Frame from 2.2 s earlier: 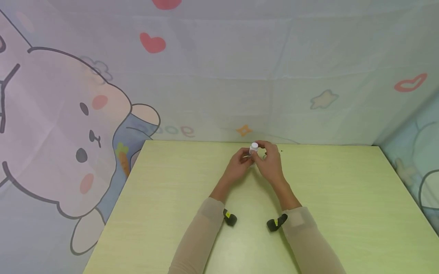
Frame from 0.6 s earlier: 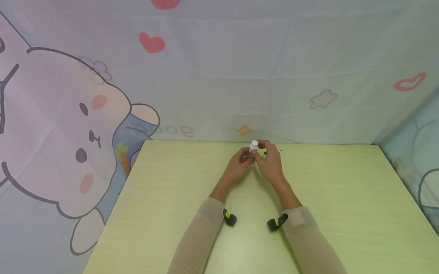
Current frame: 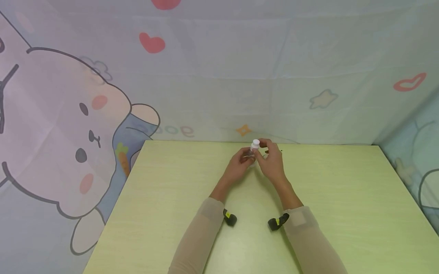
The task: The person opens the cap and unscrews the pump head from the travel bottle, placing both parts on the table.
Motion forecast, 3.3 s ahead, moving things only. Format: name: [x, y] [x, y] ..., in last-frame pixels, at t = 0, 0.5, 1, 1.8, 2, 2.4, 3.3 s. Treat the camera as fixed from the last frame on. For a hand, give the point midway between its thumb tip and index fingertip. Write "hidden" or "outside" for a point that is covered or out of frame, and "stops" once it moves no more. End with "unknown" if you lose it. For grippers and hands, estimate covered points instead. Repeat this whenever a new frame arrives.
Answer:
white pump head: [255, 145] [256, 144] [259, 144] [263, 144] [264, 144] [268, 145] [272, 146]
right hand: [252, 145] [253, 143] [255, 143] [258, 144] [259, 144] [263, 146] [267, 147]

